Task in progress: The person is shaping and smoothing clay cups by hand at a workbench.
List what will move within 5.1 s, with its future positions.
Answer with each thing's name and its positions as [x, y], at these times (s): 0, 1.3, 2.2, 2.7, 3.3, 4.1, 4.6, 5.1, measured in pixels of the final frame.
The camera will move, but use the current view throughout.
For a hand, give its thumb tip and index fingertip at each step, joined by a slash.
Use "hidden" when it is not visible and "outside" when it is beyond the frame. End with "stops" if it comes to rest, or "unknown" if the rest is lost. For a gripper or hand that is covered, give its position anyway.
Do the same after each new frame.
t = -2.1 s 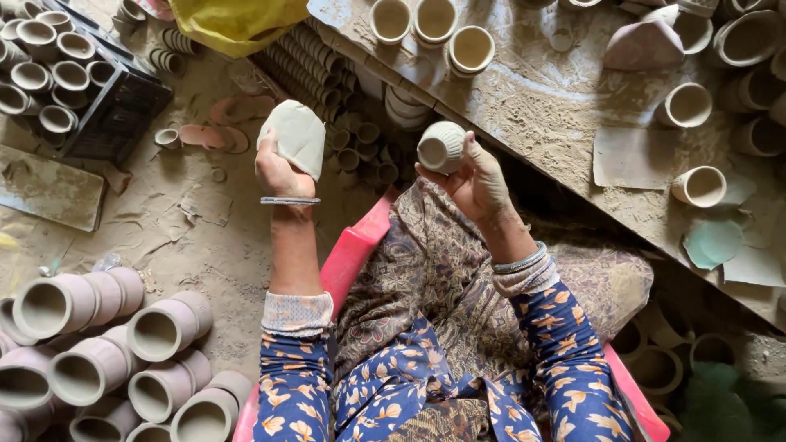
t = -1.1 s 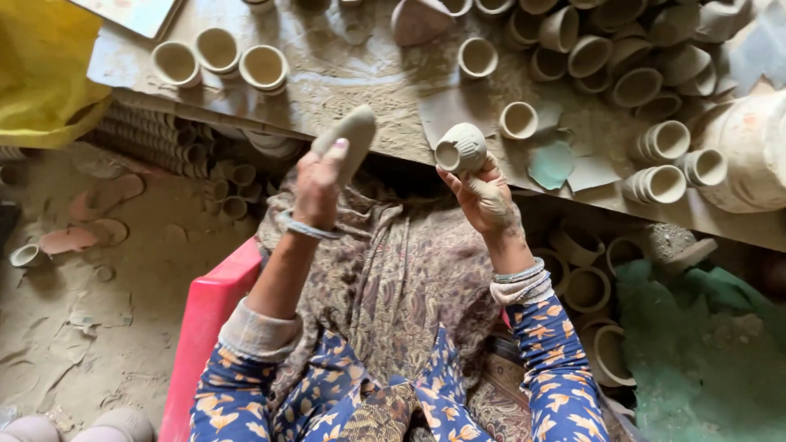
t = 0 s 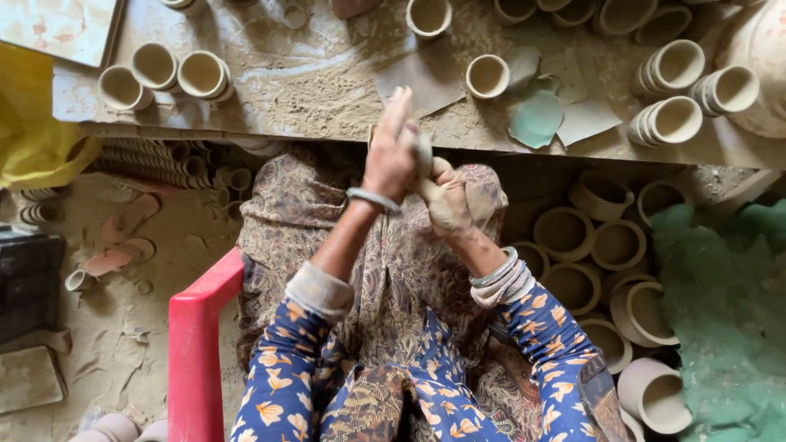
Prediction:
small ribbed clay cup: [425, 160] [468, 122] [468, 122] [402, 133] [375, 99] [379, 118] [401, 114] [406, 77]
folded beige sandpaper: [399, 141] [292, 82] stops
square purple-gray sandpaper: [424, 81] [424, 81] [397, 71] [400, 88] [408, 103] [411, 105] [421, 100] [421, 104]
left hand: [418, 131]/[404, 91] [364, 80]/[351, 55] [364, 88]/[368, 87] [406, 153]/[404, 124] [374, 95]/[371, 88] [387, 138]/[380, 94] [402, 125]/[421, 96] [416, 79]/[406, 57]
right hand: [412, 177]/[412, 171] [479, 141]/[476, 120] [469, 139]/[471, 129] [421, 147]/[435, 118] [380, 178]/[386, 145] [379, 186]/[387, 147] [395, 178]/[391, 146] [391, 184]/[389, 142]

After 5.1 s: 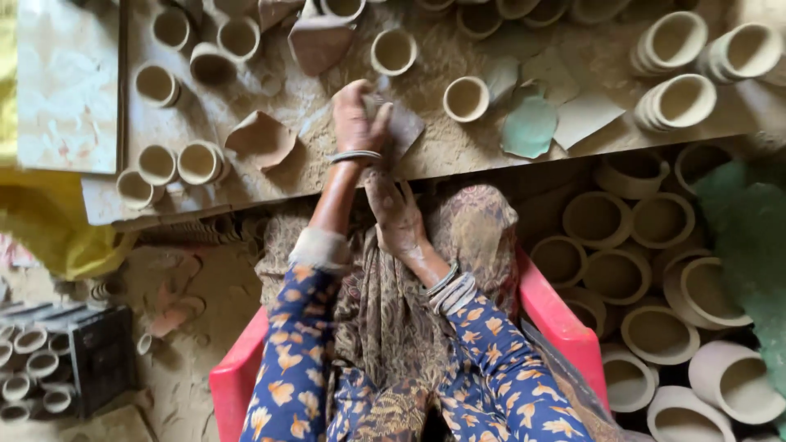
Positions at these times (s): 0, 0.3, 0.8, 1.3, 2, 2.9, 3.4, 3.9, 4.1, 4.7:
small ribbed clay cup: [372, 108] [356, 141] [359, 154] [359, 169] [375, 116] [376, 121] [351, 98] [359, 205] [363, 213] [197, 251]
square purple-gray sandpaper: [395, 129] [387, 125] [383, 121] [384, 118] [405, 129] [407, 132] [376, 111] stops
left hand: [384, 107]/[367, 88] [346, 132]/[346, 119] [343, 144]/[356, 144] [339, 147]/[372, 135] [386, 123]/[380, 106] [391, 125]/[383, 105] [360, 90]/[354, 84] [341, 176]/[362, 176] [348, 186]/[368, 189] [176, 248]/[182, 233]
right hand: [383, 216]/[370, 177] [376, 218]/[368, 177] [372, 217]/[368, 170] [377, 212]/[371, 178] [383, 219]/[377, 179] [383, 226]/[378, 181] [377, 223]/[374, 174] [367, 229]/[379, 192] [368, 239]/[380, 206] [421, 207]/[421, 207]

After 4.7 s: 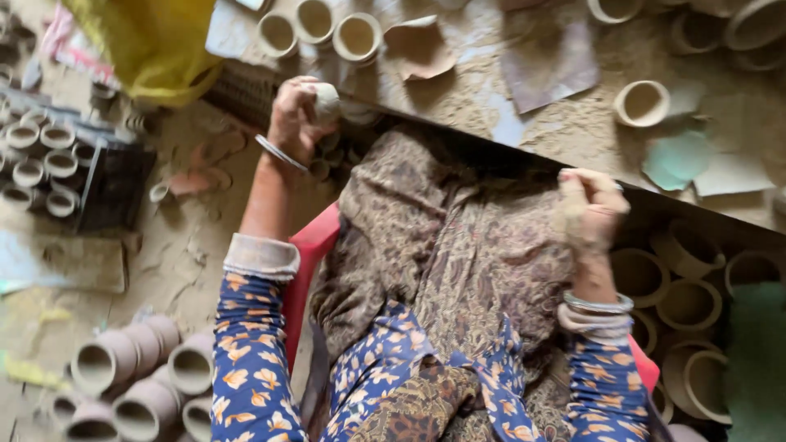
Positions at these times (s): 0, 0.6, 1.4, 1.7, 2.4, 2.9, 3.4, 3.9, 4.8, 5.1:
folded beige sandpaper: [418, 48] [418, 48] [418, 48] [418, 48] [420, 39] [432, 65] [431, 102] [481, 132] [537, 154] [498, 134]
curled maroon and blue sandpaper: outside outside outside outside [501, 32] stops
small ribbed clay cup: [614, 7] [614, 7] [614, 7] [614, 7] [614, 7] [614, 7] [591, 85] [564, 144] [560, 191] [607, 193]
left hand: [309, 86]/[315, 77] [259, 132]/[242, 132] outside [484, 16]/outside [417, 77]/[416, 56] [425, 68]/[421, 65] [418, 97]/[427, 81] [468, 125]/[478, 113] [543, 169]/[547, 133] [496, 162]/[504, 130]
right hand: [570, 172]/[570, 172] [578, 179]/[586, 172] [586, 193]/[595, 187] [581, 192]/[591, 190] [576, 193]/[581, 191] [594, 38]/[625, 6] [620, 96]/[606, 83] [604, 153]/[584, 134] [552, 180]/[574, 153] [648, 161]/[590, 159]

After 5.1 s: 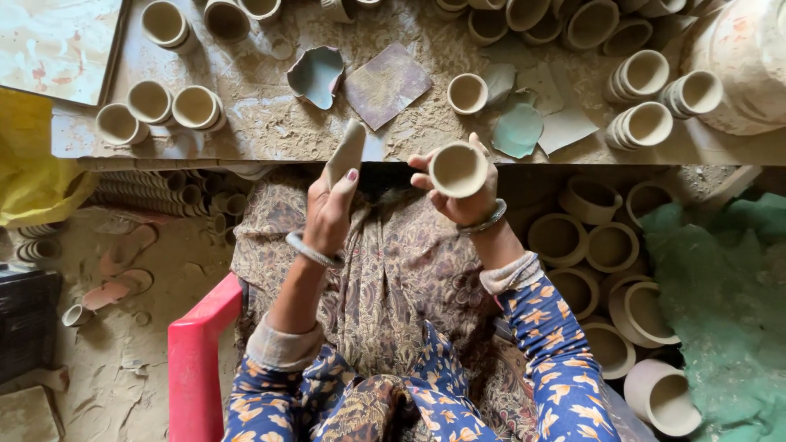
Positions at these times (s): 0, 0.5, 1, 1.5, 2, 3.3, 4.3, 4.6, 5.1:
folded beige sandpaper: [346, 152] [403, 155] [380, 166] [413, 175] [388, 163] [412, 167] [394, 186] [405, 149] [416, 138]
small ribbed clay cup: [458, 169] [440, 196] [433, 187] [427, 180] [432, 189] [434, 183] [413, 183] stops
left hand: [351, 176]/[354, 148] [414, 203]/[418, 132] [440, 238]/[467, 187] [408, 156]/[421, 146] [438, 211]/[457, 190] [420, 160]/[432, 141] [425, 154]/[430, 131] [401, 116]/[416, 110] [408, 122]/[428, 123]
right hand: [475, 133]/[429, 147] [457, 153]/[415, 140] [431, 146]/[391, 162] [412, 179]/[407, 165] [414, 187]/[412, 168] [412, 172]/[410, 171] [424, 178]/[416, 167] [411, 165]/[411, 162] [411, 166]/[415, 173]

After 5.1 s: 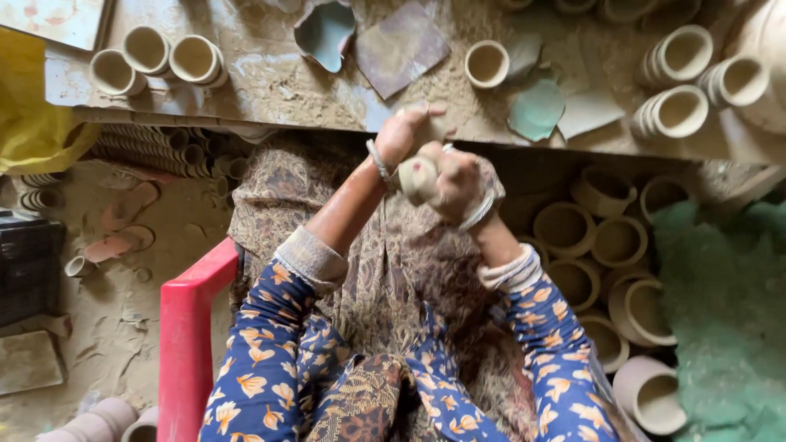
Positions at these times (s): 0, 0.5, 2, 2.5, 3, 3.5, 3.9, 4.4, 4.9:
folded beige sandpaper: [431, 128] [406, 116] [399, 167] [404, 163] [398, 133] [424, 183] [421, 196] [423, 188] [421, 148]
small ribbed clay cup: [420, 177] [465, 157] [449, 165] [447, 149] [450, 163] [455, 157] [454, 174] [462, 168] [453, 147]
left hand: [424, 107]/[445, 109] [453, 155]/[469, 138] [445, 205]/[461, 191] [446, 177]/[459, 161] [426, 182]/[442, 168] [455, 191]/[464, 151] [430, 165]/[449, 159] [441, 206]/[464, 186] [440, 177]/[449, 156]
right hand: [424, 157]/[428, 163] [476, 131]/[446, 130] [455, 143]/[441, 139] [460, 142]/[438, 141] [457, 141]/[437, 147] [483, 137]/[460, 130] [452, 142]/[441, 141] [481, 149]/[452, 147] [452, 136]/[442, 129]

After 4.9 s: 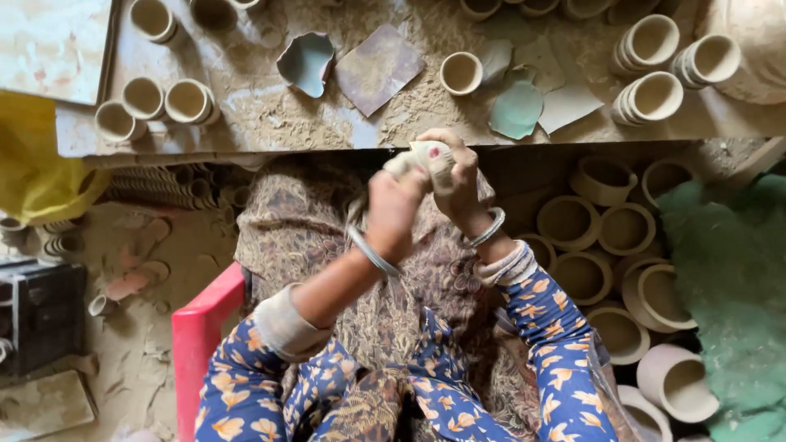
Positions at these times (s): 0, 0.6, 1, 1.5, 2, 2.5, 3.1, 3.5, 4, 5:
folded beige sandpaper: [402, 167] [399, 188] [333, 134] [327, 155] [346, 170] [395, 198] [402, 195] [397, 209] [379, 200] [388, 192]
small ribbed clay cup: [431, 163] [433, 170] [391, 131] [392, 135] [457, 186] [457, 189] [451, 194] [449, 209] [439, 203] [448, 202]
left hand: [422, 193]/[429, 172] [420, 197]/[431, 170] [317, 127]/[328, 110] [323, 142]/[339, 125] [331, 171]/[340, 147] [426, 217]/[439, 191] [439, 224]/[453, 199] [436, 225]/[447, 213] [421, 225]/[430, 228] [425, 229]/[444, 213]
right hand: [427, 153]/[420, 147] [429, 149]/[425, 157] [385, 139]/[403, 113] [378, 151]/[373, 139] [478, 147]/[433, 174] [479, 151]/[442, 166] [447, 177]/[430, 187] [441, 197]/[436, 190] [431, 193]/[431, 196] [448, 162]/[415, 179]

